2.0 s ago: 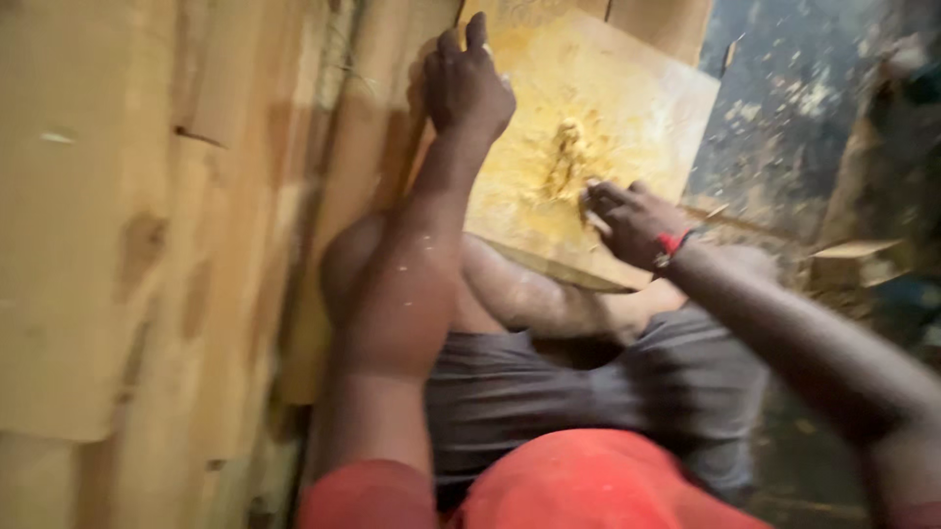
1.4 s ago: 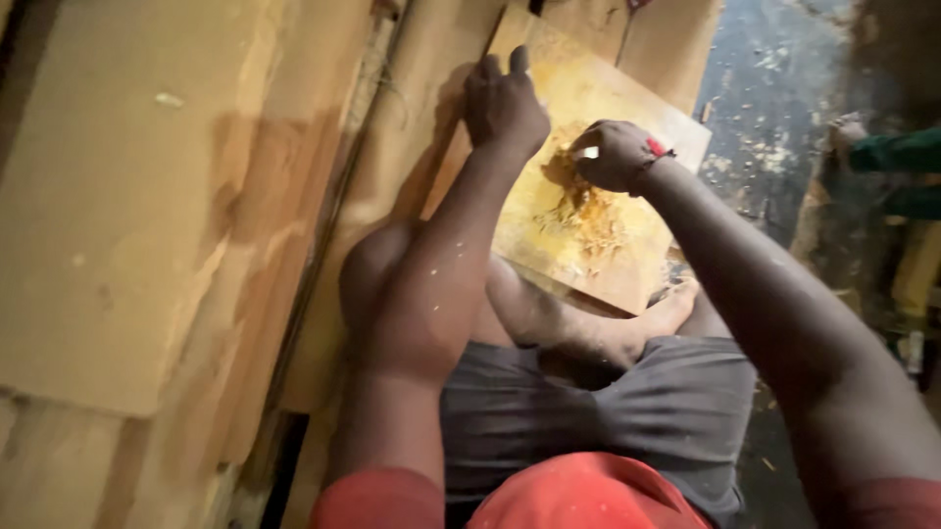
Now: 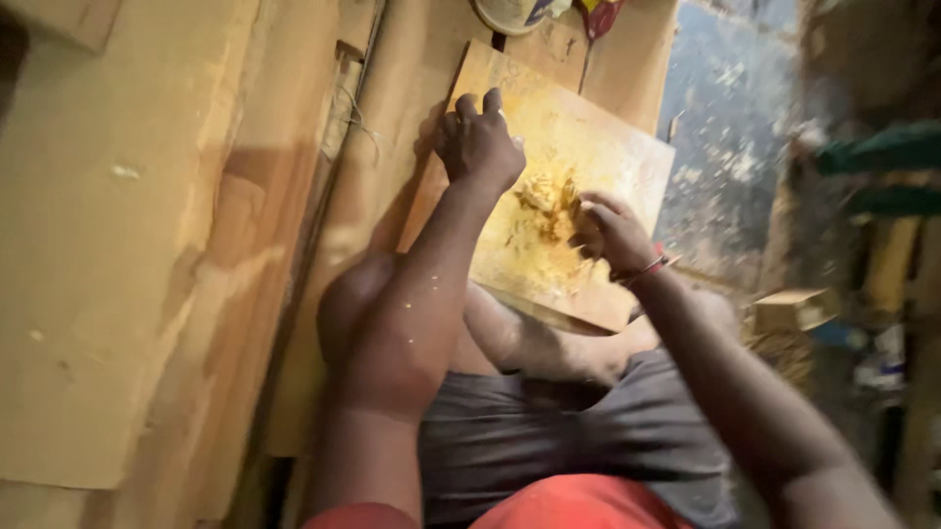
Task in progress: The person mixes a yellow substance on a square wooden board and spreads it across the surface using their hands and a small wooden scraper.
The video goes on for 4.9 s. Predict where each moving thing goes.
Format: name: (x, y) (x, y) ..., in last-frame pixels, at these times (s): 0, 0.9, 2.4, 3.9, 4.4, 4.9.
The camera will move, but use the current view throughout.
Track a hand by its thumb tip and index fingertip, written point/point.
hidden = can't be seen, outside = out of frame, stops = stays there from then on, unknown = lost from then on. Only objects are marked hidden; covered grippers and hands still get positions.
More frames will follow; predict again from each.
small flat scraper: (584, 217) (556, 235) (583, 269) (567, 230) (576, 193) (589, 235)
lump of yellow putty: (550, 203) (539, 217) (558, 223) (555, 219) (557, 202) (570, 193)
left hand: (518, 140)/(493, 92) (505, 152)/(479, 104) (494, 148)/(468, 112) (507, 152)/(479, 119) (509, 144)/(479, 105) (521, 141)/(498, 110)
right hand: (587, 203)/(575, 198) (552, 243)/(547, 217) (580, 285)/(572, 268) (602, 245)/(571, 240) (609, 189)/(588, 186) (587, 253)/(589, 235)

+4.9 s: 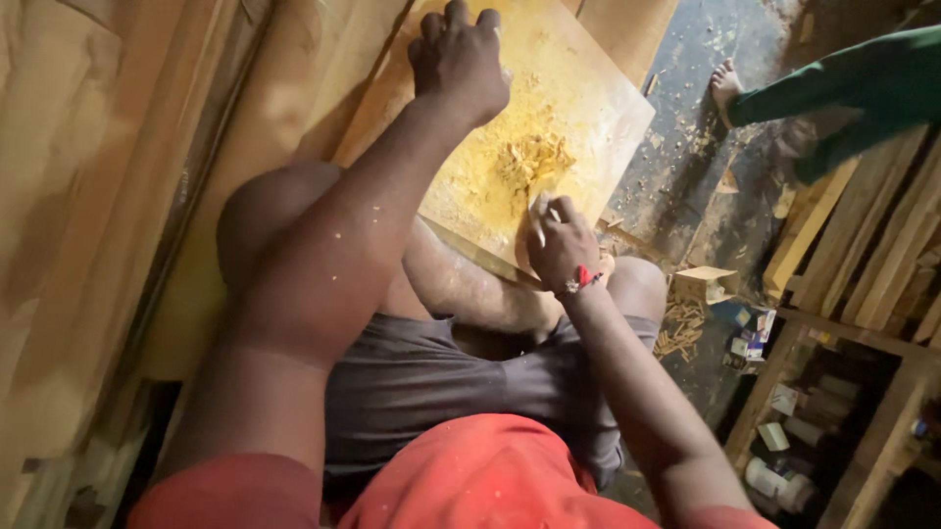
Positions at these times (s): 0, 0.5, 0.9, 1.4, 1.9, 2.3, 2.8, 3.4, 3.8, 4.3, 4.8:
small flat scraper: (538, 213) (575, 149) (555, 213) (567, 150) (558, 159) (569, 132) (534, 184) (542, 173) (548, 197) (549, 126) (554, 188)
lump of yellow putty: (534, 160) (535, 173) (526, 167) (532, 126) (550, 109) (551, 104) (530, 143) (534, 116) (527, 141) (532, 157) (521, 167)
left hand: (501, 77)/(486, 28) (502, 89)/(492, 40) (505, 80)/(494, 37) (491, 84)/(487, 38) (462, 66)/outside (465, 44)/(475, 15) (461, 50)/(472, 31) (451, 51)/(469, 25) (454, 45)/(457, 35) (467, 58)/(463, 45) (458, 46)/(448, 28)
right hand: (531, 231)/(538, 212) (568, 158)/(570, 151) (554, 186)/(548, 202) (582, 135)/(551, 149) (552, 173)/(558, 141) (559, 162)/(559, 140) (534, 206)/(530, 179) (539, 200)/(537, 170) (548, 214)/(545, 192) (545, 139)/(539, 126) (553, 180)/(554, 170)

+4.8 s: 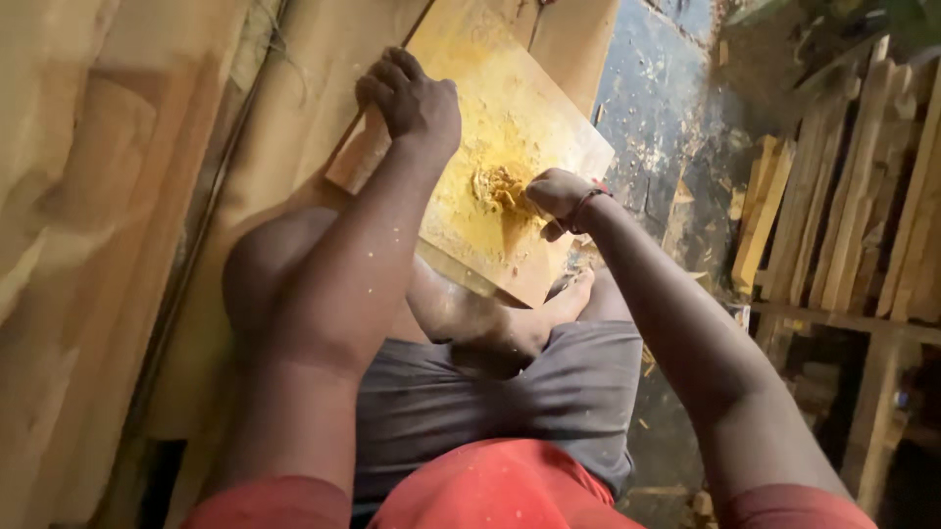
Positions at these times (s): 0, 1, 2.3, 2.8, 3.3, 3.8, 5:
small flat scraper: (535, 206) (491, 253) (540, 241) (527, 255) (516, 234) (488, 193) (481, 188)
lump of yellow putty: (503, 191) (482, 187) (476, 202) (481, 203) (479, 193) (464, 171) (470, 179)
left hand: (436, 95)/(424, 81) (419, 95)/(410, 85) (421, 121)/(419, 91) (423, 122)/(425, 85) (422, 116)/(426, 83) (420, 115)/(419, 87) (413, 114)/(417, 85)
right hand: (534, 199)/(532, 190) (523, 250)/(497, 234) (553, 233)/(554, 235) (531, 235)/(527, 241) (520, 210)/(518, 214) (496, 222)/(476, 184) (494, 215)/(476, 189)

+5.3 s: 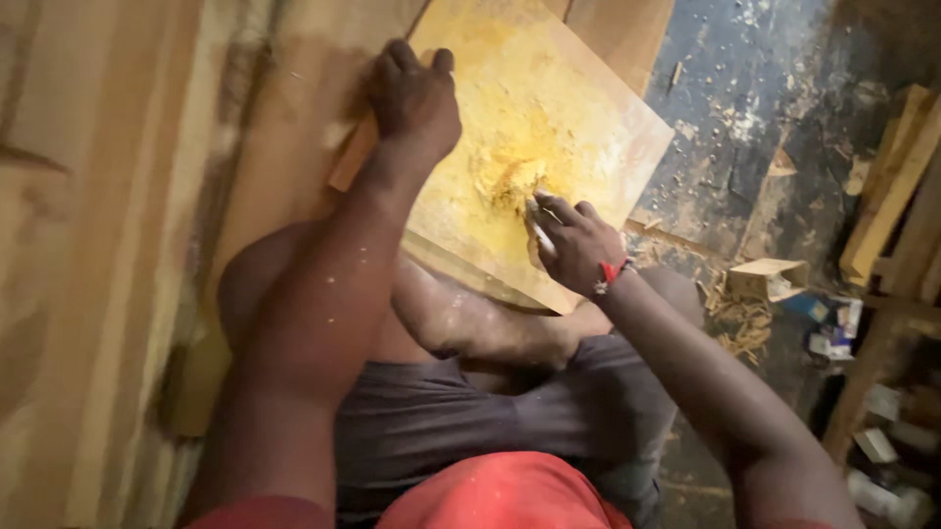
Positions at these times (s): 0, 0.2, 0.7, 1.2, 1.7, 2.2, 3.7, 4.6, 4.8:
small flat scraper: (537, 222) (539, 216) (522, 206) (545, 217) (520, 247) (486, 212) (520, 181) (486, 106) (498, 146)
lump of yellow putty: (513, 182) (520, 181) (495, 181) (511, 183) (505, 190) (480, 222) (494, 161) (495, 177) (493, 190)
left hand: (437, 101)/(437, 60) (435, 95)/(434, 62) (431, 107)/(429, 70) (434, 101)/(428, 65) (430, 98)/(423, 62) (417, 112)/(414, 75) (393, 77)/(388, 28) (408, 81)/(399, 42) (409, 78)/(402, 40)
right hand: (541, 242)/(526, 203) (556, 258)/(541, 219) (529, 233)/(518, 196) (553, 244)/(539, 217) (514, 266)/(513, 223) (519, 236)/(484, 207) (537, 205)/(529, 177) (495, 119)/(481, 104) (500, 156)/(491, 144)

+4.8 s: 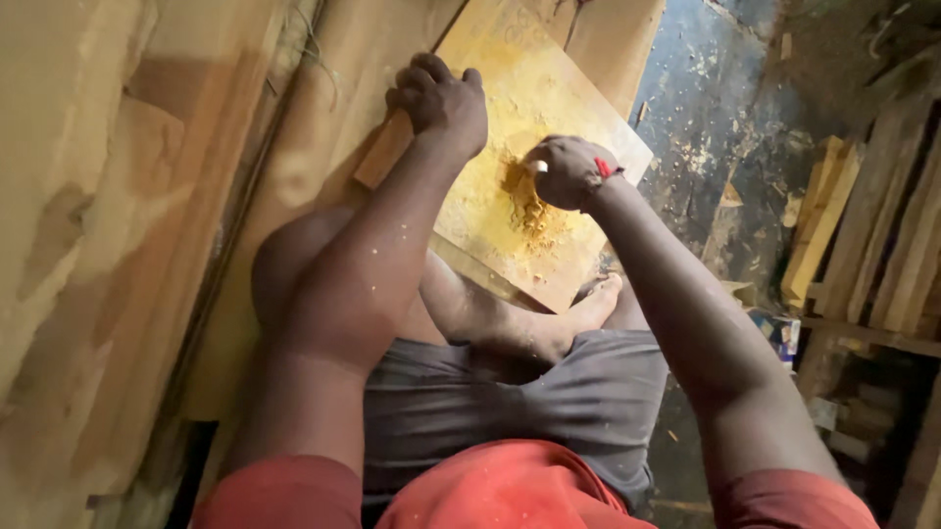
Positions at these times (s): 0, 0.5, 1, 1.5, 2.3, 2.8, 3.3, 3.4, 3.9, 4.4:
small flat scraper: (537, 168) (549, 205) (562, 222) (548, 209) (522, 191) (518, 177) (516, 210) (523, 203) (523, 182) (536, 201)
lump of yellow putty: (531, 206) (527, 198) (535, 203) (516, 189) (510, 171) (503, 184) (506, 195) (507, 197) (506, 181) (518, 200)
left hand: (464, 109)/(456, 78) (467, 109)/(459, 75) (469, 110)/(458, 79) (449, 118)/(450, 73) (448, 114)/(449, 84) (439, 122)/(438, 93) stops
right hand: (540, 176)/(528, 167) (553, 202)/(544, 205) (568, 198)/(556, 213) (565, 193)/(536, 203) (515, 223)/(519, 179) (528, 210)/(513, 187) (523, 235)/(510, 216) (529, 221)/(519, 205) (532, 206)/(522, 185) (541, 218)/(529, 204)

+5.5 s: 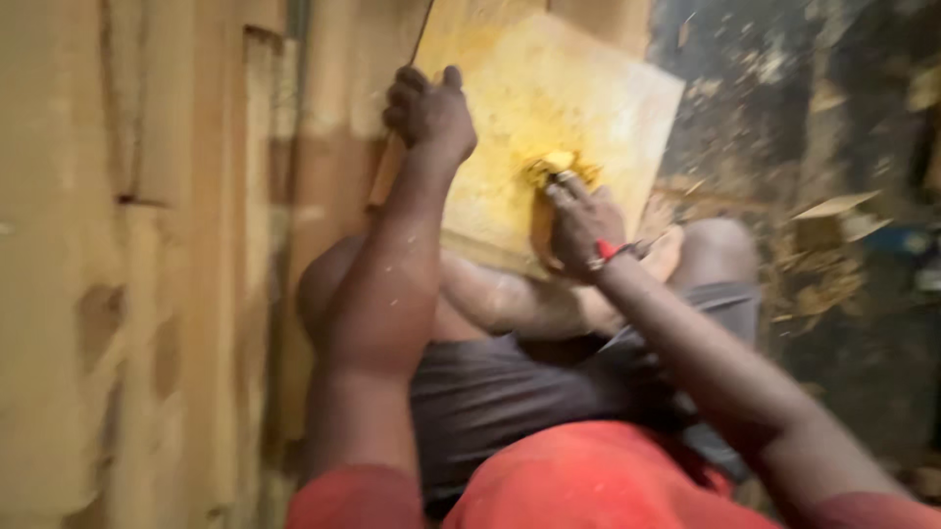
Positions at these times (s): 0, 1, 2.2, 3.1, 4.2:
small flat scraper: (557, 182) (555, 221) (594, 183) (570, 192) (552, 222)
lump of yellow putty: (559, 168) (559, 172) (560, 172) (540, 169) (524, 177)
left hand: (453, 114)/(447, 75) (457, 105)/(449, 66) (479, 79)/(466, 51) (447, 103)/(436, 58) (435, 102)/(428, 65)
right hand: (562, 224)/(548, 187) (533, 256)/(546, 215) (608, 155)/(588, 176) (576, 221)/(575, 199) (563, 245)/(549, 217)

